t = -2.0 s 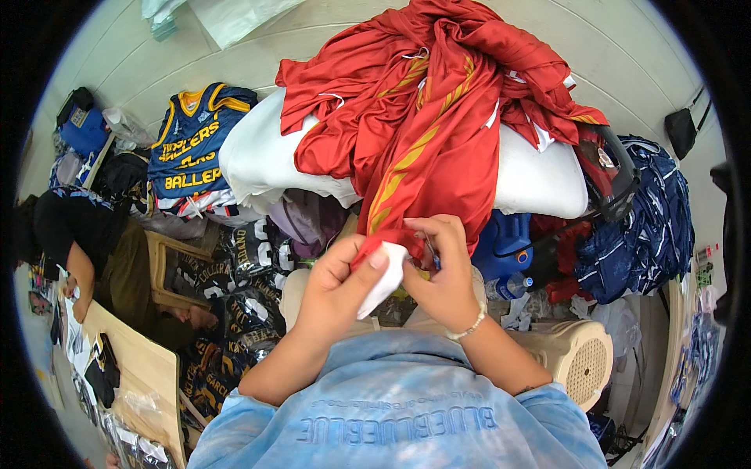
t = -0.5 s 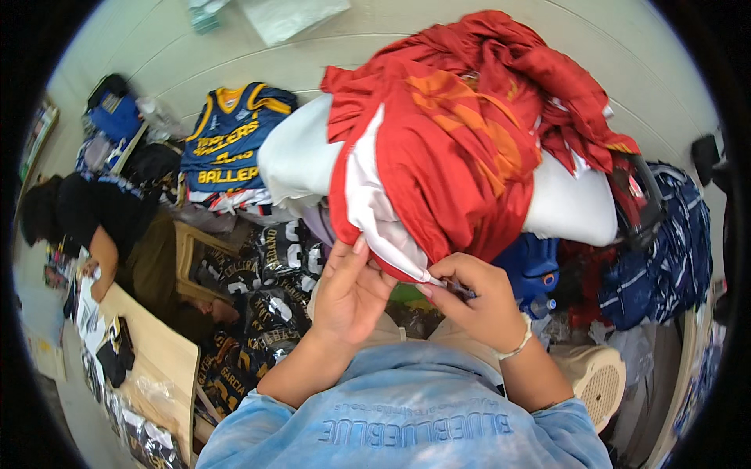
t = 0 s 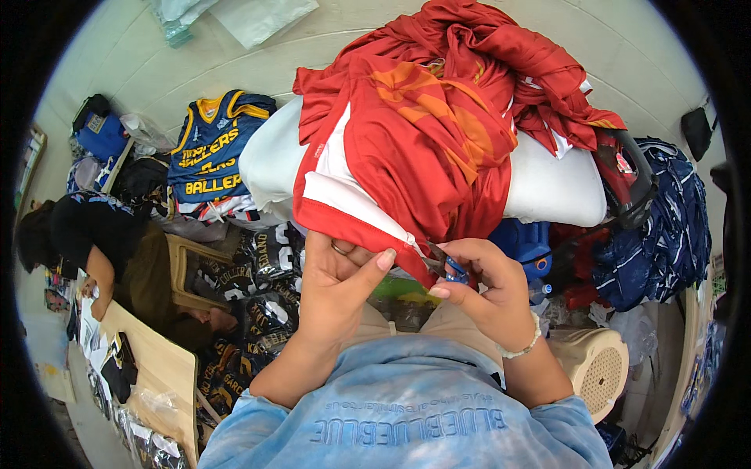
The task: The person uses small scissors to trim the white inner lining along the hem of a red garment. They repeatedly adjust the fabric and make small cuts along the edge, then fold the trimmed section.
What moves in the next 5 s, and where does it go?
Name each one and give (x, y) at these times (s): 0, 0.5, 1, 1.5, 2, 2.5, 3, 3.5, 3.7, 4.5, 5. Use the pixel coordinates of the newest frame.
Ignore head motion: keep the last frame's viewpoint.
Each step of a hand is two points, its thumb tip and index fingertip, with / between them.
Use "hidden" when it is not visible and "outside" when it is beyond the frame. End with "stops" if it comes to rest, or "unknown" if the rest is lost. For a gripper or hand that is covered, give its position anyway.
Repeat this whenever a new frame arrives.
small blue thread snips: (447, 267) (429, 273) (427, 273) (437, 272) (429, 275) (426, 277) (425, 274) (428, 272) (429, 277) (423, 281) (431, 272)
left hand: (388, 257)/(354, 199) (383, 273)/(353, 206) (382, 274)/(349, 206) (386, 270)/(359, 209) (377, 269)/(356, 215) (378, 272)/(354, 216) (384, 277)/(363, 226) (378, 266)/(362, 222) (376, 265)/(361, 219) (380, 272)/(362, 226) (380, 263)/(365, 224)
right hand: (436, 289)/(445, 253) (414, 295)/(436, 259) (411, 296)/(433, 265) (408, 290)/(424, 271) (412, 299)/(436, 269) (408, 299)/(432, 274) (409, 293)/(430, 272) (413, 295)/(432, 273) (412, 297)/(435, 268) (406, 298)/(428, 275) (409, 285)/(421, 265)

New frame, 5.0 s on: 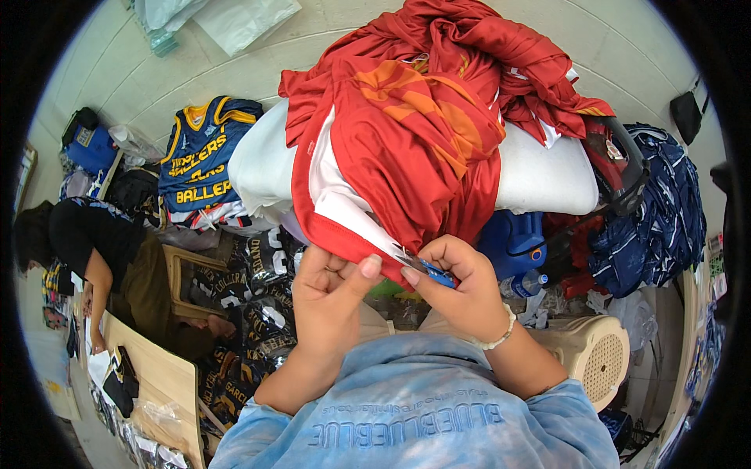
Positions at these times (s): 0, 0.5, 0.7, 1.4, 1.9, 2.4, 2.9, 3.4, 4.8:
left hand: (372, 262)/(356, 223) (372, 265)/(360, 226) (373, 269)/(362, 229) (361, 252)/(341, 209) (374, 263)/(353, 215) (373, 264)/(355, 218) (373, 264)/(356, 218) (376, 263)/(355, 217) (377, 266)/(351, 210)

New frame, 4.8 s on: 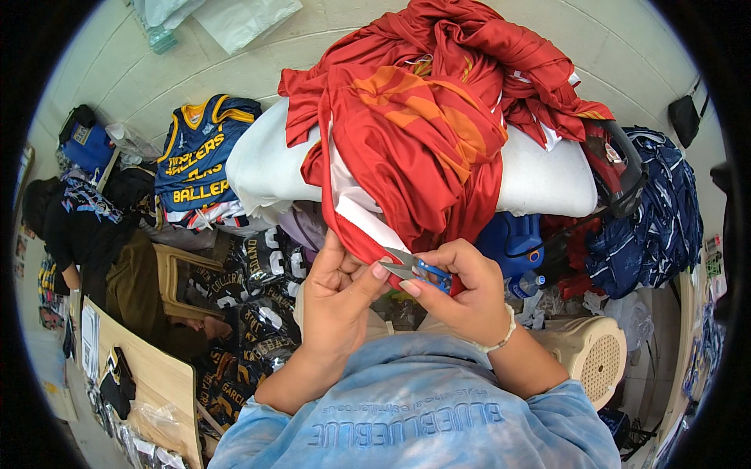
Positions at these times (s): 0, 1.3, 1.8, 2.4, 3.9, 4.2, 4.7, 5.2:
small blue thread snips: (418, 270) (421, 264) (407, 308) (436, 275) (442, 267) (427, 267) (426, 263) (445, 267)
left hand: (381, 268)/(354, 211) (393, 267)/(362, 209) (351, 225)/(336, 200) (378, 250)/(366, 204) (377, 247)/(361, 205) (386, 256)/(369, 208) (385, 258)/(369, 212) (385, 244)/(368, 199)
right hand: (407, 289)/(422, 265) (412, 282)/(424, 264) (405, 309)/(407, 296) (420, 290)/(429, 270) (417, 282)/(428, 263) (415, 285)/(432, 263) (413, 276)/(427, 259) (423, 275)/(435, 265)

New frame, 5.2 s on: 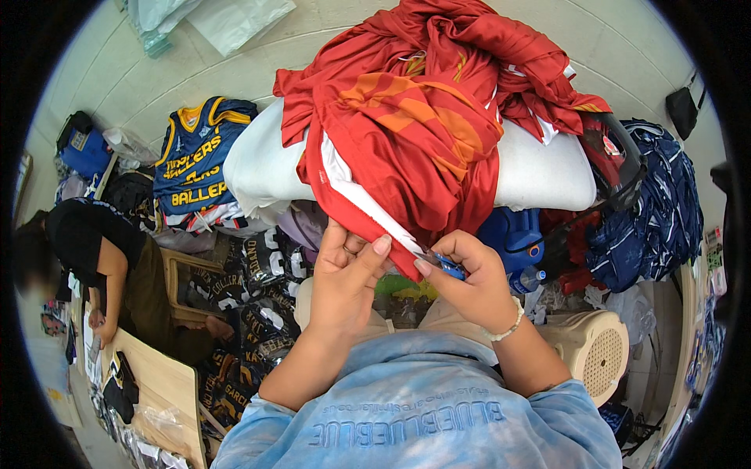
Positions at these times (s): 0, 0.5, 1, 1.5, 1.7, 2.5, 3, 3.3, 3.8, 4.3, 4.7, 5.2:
red jersey with orange pattern and white inside: (402, 166) (407, 169) (422, 180) (421, 178) (415, 181) (436, 188) (410, 173) (425, 175) stops
small blue thread snips: (442, 264) (437, 280) (523, 297) (611, 255) (585, 213) (540, 160) (443, 132) (486, 219) (452, 270) (445, 275) stops
left hand: (382, 242)/(363, 197) (393, 230)/(378, 195) (356, 173)/(371, 159) (298, 161)/(313, 147) (309, 171)/(317, 152) (411, 237)/(413, 229) (354, 210)/(389, 190) (373, 220)/(388, 185) (407, 259)/(389, 202) (399, 259)/(384, 208) (399, 261)/(382, 213) (409, 271)/(390, 221)
right hand: (421, 272)/(432, 262) (424, 290)/(430, 275) (507, 318)/(511, 307) (598, 266)/(599, 262) (573, 213)/(568, 207) (496, 166)/(496, 151) (446, 150)/(451, 112) (488, 223)/(471, 194) (435, 297)/(460, 262) (428, 296)/(454, 269) (426, 288)/(449, 264) (430, 289)/(455, 267)

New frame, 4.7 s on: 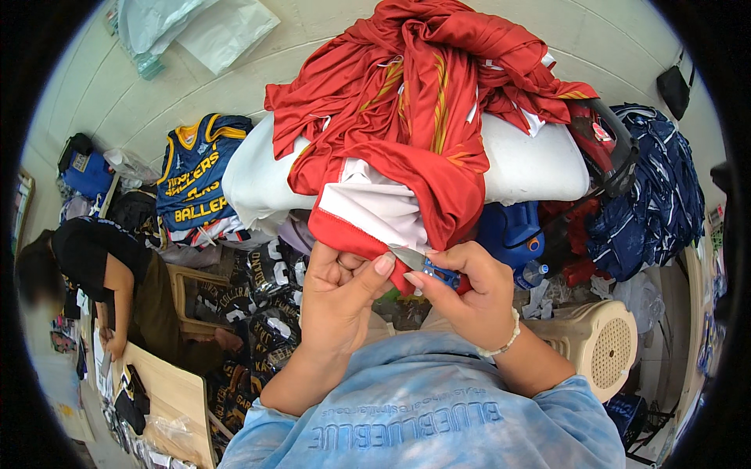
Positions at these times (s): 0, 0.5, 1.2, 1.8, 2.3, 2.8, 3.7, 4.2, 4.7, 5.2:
red jersey with orange pattern and white inside: (404, 178) (407, 179) (405, 186) (411, 192) (438, 201) (441, 207) (427, 196) (426, 189) stops
small blue thread snips: (426, 266) (429, 268) (440, 276) (490, 300) (529, 308) (551, 279) (520, 239) (441, 260) (438, 266) (435, 262)
left hand: (383, 260)/(366, 216) (394, 269)/(374, 223) (395, 264)/(363, 213) (355, 226)/(342, 190) (368, 229)/(386, 212) (394, 253)/(395, 240) (379, 242)/(369, 204) (388, 256)/(379, 210) (395, 260)/(385, 218) (390, 259)/(382, 219)
right hand: (413, 285)/(434, 260) (417, 286)/(440, 263) (421, 288)/(431, 279) (482, 314)/(482, 301) (520, 327)/(518, 314) (530, 295)/(536, 282) (510, 245)/(514, 232) (423, 283)/(442, 254) (421, 286)/(440, 257) (426, 273)/(438, 251)

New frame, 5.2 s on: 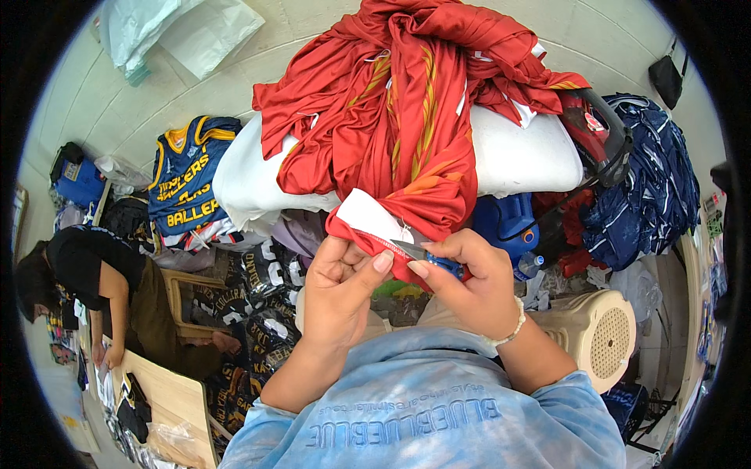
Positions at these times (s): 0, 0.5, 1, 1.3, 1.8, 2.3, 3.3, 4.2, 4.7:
red jersey with orange pattern and white inside: (418, 182) (419, 188) (429, 198) (410, 205) (418, 159) stops
small blue thread snips: (428, 258) (450, 240) (559, 164) (348, 139) (456, 265) (445, 272) (432, 258) (435, 250) (438, 250)
left hand: (382, 257)/(373, 216) (346, 237)/(359, 215) (344, 261)/(360, 262) (411, 273)/(440, 269) (381, 224)/(379, 198) (369, 233)/(368, 204) (389, 258)/(382, 227) (392, 261)/(388, 233) (372, 252)/(369, 219)
right hand: (420, 270)/(431, 247) (412, 250)/(437, 221) (543, 157)/(545, 153) (336, 147)/(308, 118) (424, 263)/(442, 269) (418, 282)/(425, 260) (423, 281)/(438, 250) (420, 278)/(442, 251) (427, 270)/(440, 248)

